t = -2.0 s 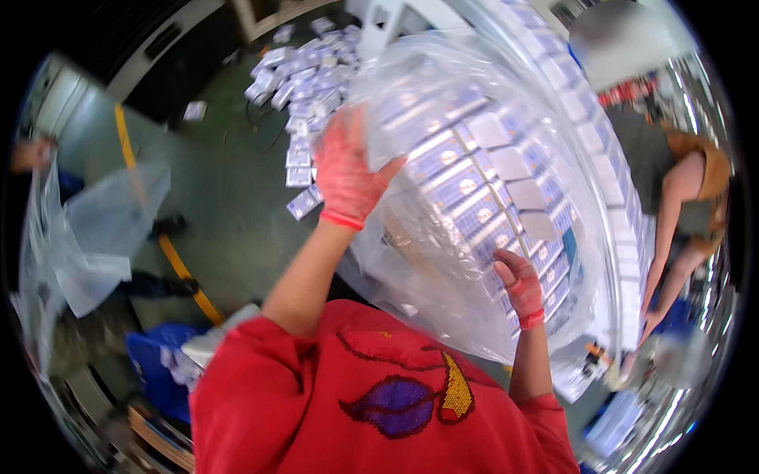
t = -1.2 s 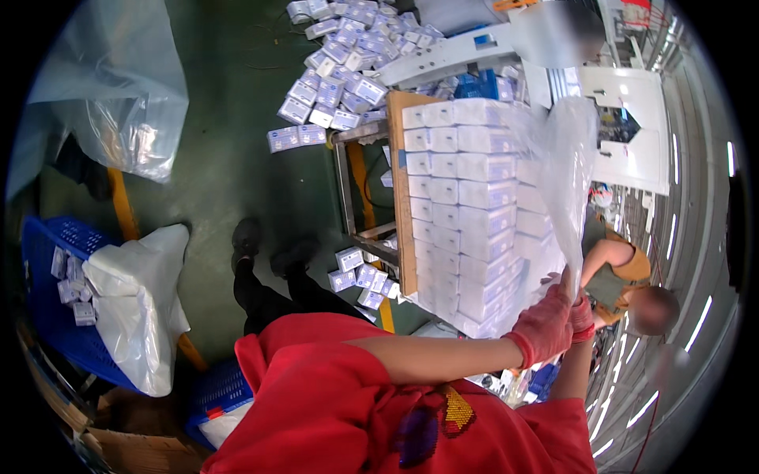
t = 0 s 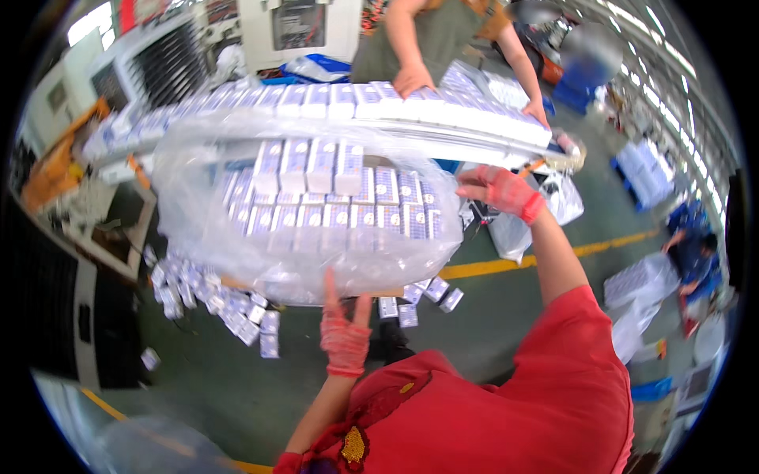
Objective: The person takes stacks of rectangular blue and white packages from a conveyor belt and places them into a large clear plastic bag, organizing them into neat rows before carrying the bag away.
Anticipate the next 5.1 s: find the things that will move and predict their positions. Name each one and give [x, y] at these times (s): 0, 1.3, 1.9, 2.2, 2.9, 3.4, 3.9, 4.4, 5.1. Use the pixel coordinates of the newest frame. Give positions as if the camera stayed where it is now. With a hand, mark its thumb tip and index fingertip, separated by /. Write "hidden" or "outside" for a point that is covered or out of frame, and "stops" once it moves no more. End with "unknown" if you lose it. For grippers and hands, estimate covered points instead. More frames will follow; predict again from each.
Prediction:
large clear plastic bag: [308, 207] [236, 277] [307, 221] [311, 194] [255, 208] [296, 213] [304, 226] [328, 221] [294, 216]
row of four blue and white tissue packs: [308, 166] [308, 166] [308, 166] [308, 166] [308, 166] [308, 166] [308, 166] [308, 166] [293, 177]
right hand: [458, 193]/[466, 181] [449, 271]/[444, 285] [434, 216]/[434, 211] [441, 166]/[446, 160] [376, 263]/[365, 257] [390, 152]/[391, 130] [398, 180]/[393, 158] [413, 277]/[411, 265] [340, 185]/[331, 171]

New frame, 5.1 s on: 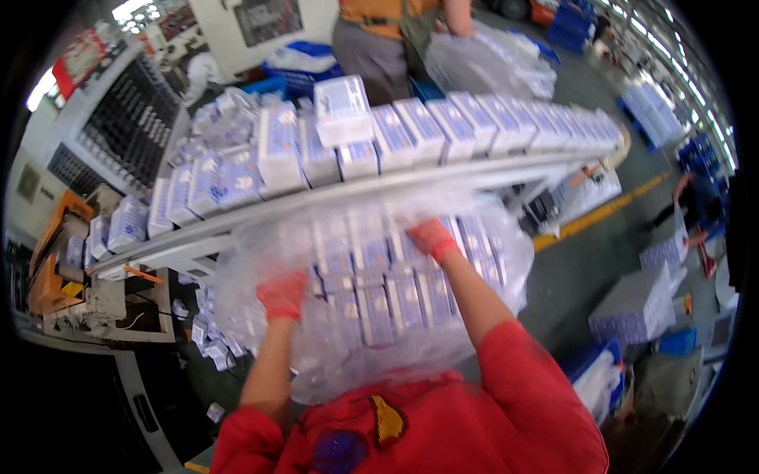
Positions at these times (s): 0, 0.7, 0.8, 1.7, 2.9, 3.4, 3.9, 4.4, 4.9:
large clear plastic bag: [374, 290] [362, 303] [362, 303] [362, 303] [362, 303] [362, 303] [362, 303] [362, 303] [330, 313]
row of four blue and white tissue packs: [362, 249] [432, 305] [436, 300] [463, 292] stops
row of six blue and white tissue packs: hidden hidden hidden [218, 208] [212, 207] [188, 142] [259, 295] [338, 314] [323, 313]
left hand: [313, 257]/[296, 254] [361, 324]/[341, 301] [312, 345]/[294, 337] [159, 230]/[151, 218] [148, 220]/[132, 211] [105, 200]/[98, 184] [180, 309]/[140, 250] [265, 328]/[238, 301] [211, 356]/[188, 351]
right hand: [413, 232]/[397, 215] [477, 284]/[504, 248] [480, 281]/[509, 243] [199, 194]/[241, 158] [202, 187]/[248, 146] [189, 160]/[259, 82] [330, 321]/[385, 262] [390, 329]/[418, 277] [239, 297]/[249, 278]

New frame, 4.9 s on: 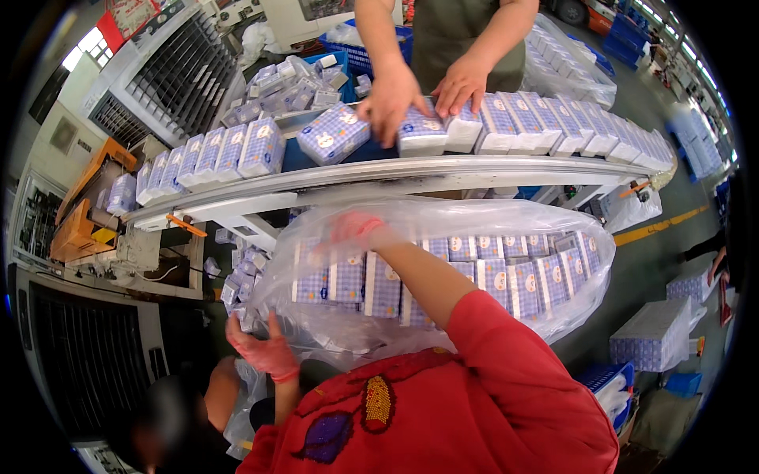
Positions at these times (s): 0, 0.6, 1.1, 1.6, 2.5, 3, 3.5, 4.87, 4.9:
large clear plastic bag: [427, 278] [409, 275] [406, 273] [411, 272] [414, 283] [432, 276] [426, 289] stops
row of six blue and white tissue packs: [385, 284] [406, 299] [398, 299] [397, 294] [409, 314] stops
row of seven blue and white tissue packs: hidden hidden hidden hidden hidden hidden [239, 148] [334, 124] [335, 124]
left hand: [279, 315]/[252, 307] [181, 277]/[166, 237] [293, 322]/[279, 306] [269, 325]/[272, 297] [421, 269]/[404, 262] [448, 289]/[450, 265] [336, 160]/[333, 129] [289, 139]/[265, 114] [289, 138]/[265, 112]
right hand: [322, 253]/[330, 235] [325, 312]/[311, 295] [304, 294]/[305, 287] [285, 294]/[288, 285] [554, 251]/[555, 244] [546, 243]/[550, 236] [353, 136]/[375, 107] [389, 122]/[415, 98] [390, 121]/[416, 98]

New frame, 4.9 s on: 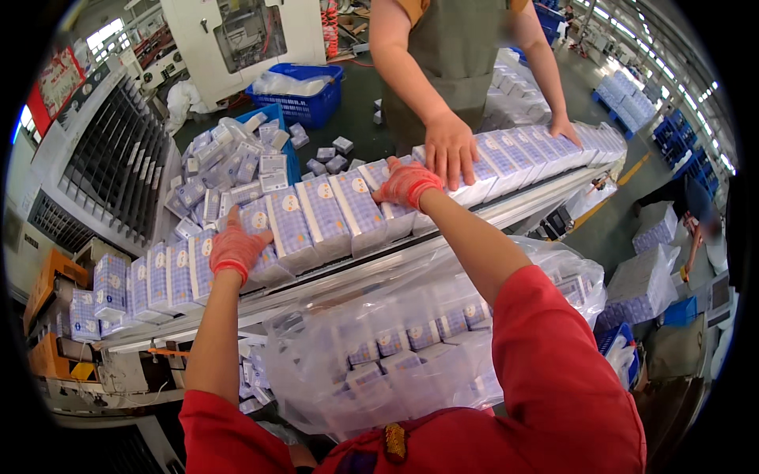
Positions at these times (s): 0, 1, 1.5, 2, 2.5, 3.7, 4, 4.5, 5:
large clear plastic bag: [427, 338] [427, 338] [427, 338] [432, 337] [444, 324] stops
row of seven blue and white tissue packs: [324, 216] [492, 299] [516, 292] [492, 299] [468, 299] [491, 288] [502, 289] stops
bunch of three blue and white tissue packs: hidden hidden hidden hidden hidden [490, 215] [490, 215] [494, 180] [575, 193]
left hand: [267, 235]/[229, 205] [433, 329]/[388, 291] [493, 301]/[486, 265] [387, 317]/[368, 304] [378, 341]/[344, 315] [421, 290]/[388, 290] [422, 292]/[397, 266] [432, 200]/[402, 179] [480, 220]/[399, 151]
right hand: [377, 196]/[394, 161] [521, 292]/[537, 253] [537, 310]/[536, 272] [555, 263]/[544, 245] [543, 235]/[550, 225] [507, 263]/[522, 238] [476, 297]/[475, 266] [494, 169]/[502, 153] [525, 199]/[530, 138]

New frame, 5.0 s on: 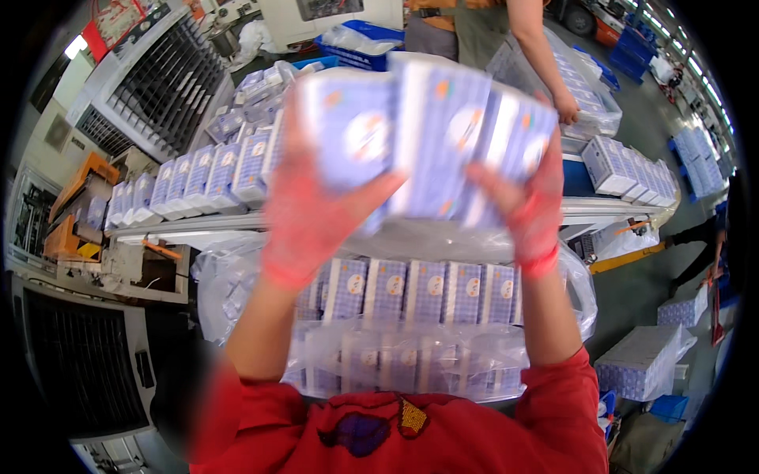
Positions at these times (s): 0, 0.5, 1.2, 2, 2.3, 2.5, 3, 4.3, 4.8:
large clear plastic bag: [397, 314] [397, 314] [397, 314] [326, 286] [255, 322] [314, 315] [411, 303] [406, 283] [420, 292]
bunch of three blue and white tissue packs: [427, 142] [284, 288] [282, 303] [329, 276] [319, 309] [314, 325] [326, 285] stops
left hand: [396, 186]/[308, 96] [276, 308]/[240, 256] [282, 286]/[283, 266] [232, 233]/[236, 225] [154, 309]/[141, 275] [154, 297]/[172, 269] [157, 370]/[134, 299] [478, 380]/[483, 349] [331, 408]/[337, 386]
right hand: [464, 176]/[509, 110] [311, 298]/[342, 256] [268, 278]/[297, 257] [307, 276]/[298, 242] [303, 301]/[292, 264] [323, 311]/[310, 275] [582, 311]/[604, 301] [607, 255]/[612, 253] [391, 263]/[379, 215]

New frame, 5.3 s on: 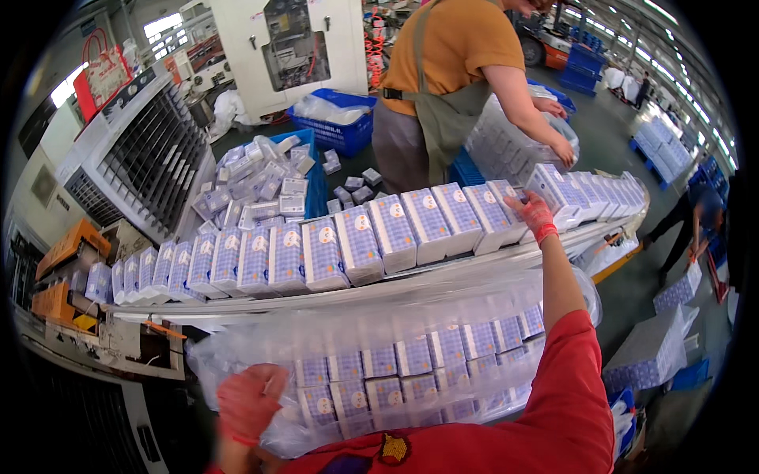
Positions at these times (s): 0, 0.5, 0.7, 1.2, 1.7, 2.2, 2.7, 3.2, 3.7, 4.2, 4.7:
large clear plastic bag: [391, 361] [419, 347] [419, 347] [419, 347] [419, 347] [419, 347] [473, 380] [456, 372] [444, 357] stops
row of seven blue and white tissue packs: [391, 233] [389, 228] [401, 226] [413, 224] [458, 210] [460, 386] [471, 388] [467, 386] [481, 398] stops
bunch of three blue and white tissue packs: hidden hidden hidden hidden hidden [449, 269] [449, 269] [449, 269] [449, 269] [406, 226] [443, 193]
left hand: [286, 383]/[279, 377] [317, 254]/[312, 225] [319, 240]/[297, 235] [353, 238]/[315, 220] [309, 239]/[257, 190] [375, 419]/[327, 383] [373, 427]/[324, 384] [382, 419]/[345, 395] [411, 268]/[413, 252] [390, 207]/[341, 191] [421, 186]/[376, 152]
right hand: [501, 201]/[523, 193] [461, 246]/[470, 194] [469, 226]/[485, 187] [470, 213]/[494, 183] [564, 204]/[578, 147] [550, 359]/[555, 315] [586, 374]/[589, 346] [470, 377]/[459, 352] [495, 160]/[473, 146] [464, 159]/[486, 171] [461, 169]/[464, 137]

